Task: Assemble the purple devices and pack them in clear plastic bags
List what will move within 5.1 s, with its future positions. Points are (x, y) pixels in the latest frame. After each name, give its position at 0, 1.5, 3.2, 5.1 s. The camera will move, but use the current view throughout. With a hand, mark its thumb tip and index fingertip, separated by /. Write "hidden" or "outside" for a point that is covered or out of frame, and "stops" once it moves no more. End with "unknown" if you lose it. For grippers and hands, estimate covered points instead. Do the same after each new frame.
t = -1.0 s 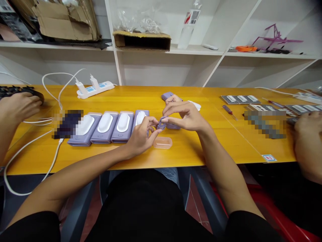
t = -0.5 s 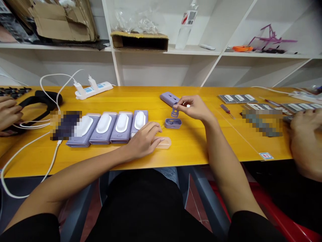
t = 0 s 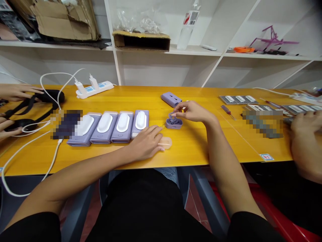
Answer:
clear oval cap: (164, 143) (175, 116) hidden (211, 117)
short purple oval housing: (174, 124) (172, 122) (210, 123) (205, 122)
purple device body shell: (171, 99) (171, 99) (171, 99) (211, 107)
right hand: (171, 116)/(175, 115) (176, 121)/(175, 115) (197, 121)/(205, 115) (204, 102)/(211, 100)

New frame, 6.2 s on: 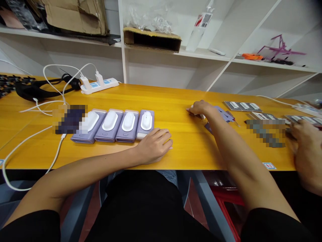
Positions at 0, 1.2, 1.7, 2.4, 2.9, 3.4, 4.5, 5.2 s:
clear plastic bag: (143, 19) (131, 16) outside (143, 102) (145, 99) (126, 79) (152, 89) (155, 111)
clear plastic bag: (160, 23) hidden outside (174, 100) (180, 98) stops
left hand: (171, 147)/(169, 144) (145, 124)/(146, 119) (138, 118)/(140, 112) (137, 114)/(137, 108) (134, 117)/(142, 120) (93, 69)/(97, 71) (135, 103)/(135, 102) (160, 145)/(164, 108)
right hand: (182, 109)/(190, 108) (132, 31)/(146, 21) outside (165, 127)/(168, 120) (163, 116)/(161, 116) (155, 125)/(158, 115) (182, 99)/(172, 100) (164, 117)/(161, 113)

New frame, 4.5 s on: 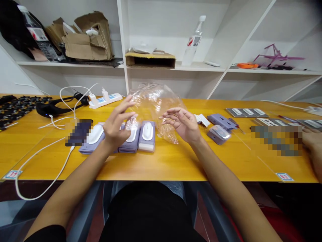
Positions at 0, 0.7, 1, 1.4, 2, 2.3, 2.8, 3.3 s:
clear plastic bag: (151, 104) (155, 123) (157, 125) (161, 124) (157, 118) (154, 118) (155, 125) (161, 136)
left hand: (136, 117)/(136, 117) (161, 156)/(162, 120) (160, 147)/(160, 116) (132, 117)/(141, 100) (127, 114)/(134, 100) (127, 116)/(135, 102) (131, 119)/(140, 108) (137, 123)/(146, 116)
right hand: (177, 113)/(170, 113) (163, 128)/(161, 125) (161, 132)/(161, 134) (173, 129)/(175, 130) (172, 117)/(179, 125) (163, 130)/(153, 125) (154, 140)/(146, 125) (149, 136)/(139, 127)

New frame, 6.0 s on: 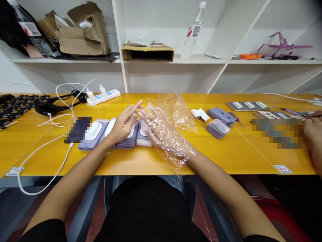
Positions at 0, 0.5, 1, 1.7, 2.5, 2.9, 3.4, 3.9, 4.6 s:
clear plastic bag: (167, 136) (167, 137) (167, 137) (167, 137) (152, 129) (137, 118) (134, 108) (136, 108) (141, 109)
left hand: (137, 116)/(143, 101) (139, 116)/(144, 102) (139, 116)/(143, 100) (135, 108)/(138, 110) (121, 100)/(123, 104) (104, 94)/(108, 99) (91, 89)/(96, 95) (91, 89)/(94, 96) (107, 97)/(102, 89)

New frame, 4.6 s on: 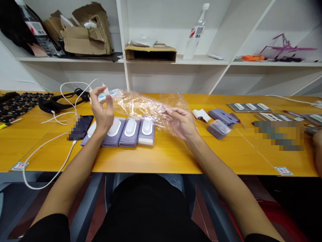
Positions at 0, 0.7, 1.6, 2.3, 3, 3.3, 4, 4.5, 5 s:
clear plastic bag: (143, 108) (140, 108) (137, 105) (138, 105) (139, 106) (139, 108) (144, 116) (142, 124) (142, 127)
purple device with white brush: (146, 130) (146, 130) (146, 131) (153, 135) (157, 145) (161, 149) (178, 156) (187, 155) (209, 142)
left hand: (110, 96)/(106, 88) (150, 128)/(152, 106) (138, 115)/(127, 91) (134, 114)/(127, 90) (138, 115)/(128, 91) (139, 116)/(131, 92) (143, 124)/(145, 102) (141, 132)/(151, 112) (141, 134)/(153, 116)
right hand: (166, 111)/(167, 112) (154, 130)/(153, 130) (143, 138)/(141, 123) (151, 136)/(148, 133) (148, 140)/(148, 140) (153, 156)/(151, 144) (172, 168)/(179, 144) (181, 168)/(186, 142) (200, 149)/(215, 123)

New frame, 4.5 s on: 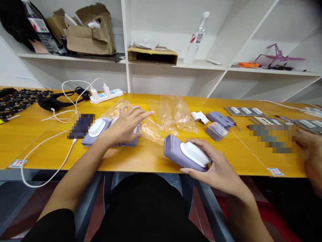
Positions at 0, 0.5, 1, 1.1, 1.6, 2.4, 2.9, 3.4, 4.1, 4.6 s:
clear plastic bag: (143, 124) (143, 127) (143, 127) (143, 127) (143, 126) (143, 120) (139, 118) (136, 117) (131, 121) (132, 123)
purple device with white brush: (187, 154) (209, 142) (201, 139) (198, 138) (186, 133) (173, 110) (161, 109) (160, 106) (163, 104) (159, 109)
left hand: (141, 132)/(152, 112) (142, 134)/(154, 116) (143, 134)/(154, 116) (143, 134)/(154, 116) (145, 134)/(154, 115) (147, 127)/(149, 109) (148, 124)/(146, 106) (146, 122)/(143, 109) (145, 118)/(144, 108) (146, 122)/(146, 108)
right hand: (180, 167)/(186, 142) (200, 149)/(214, 125) (199, 137)/(219, 118) (198, 136)/(213, 119) (187, 131)/(202, 129) (165, 111)/(197, 105) (154, 110)/(184, 105) (167, 110)/(184, 97) (155, 124)/(193, 84) (160, 121)/(176, 99)

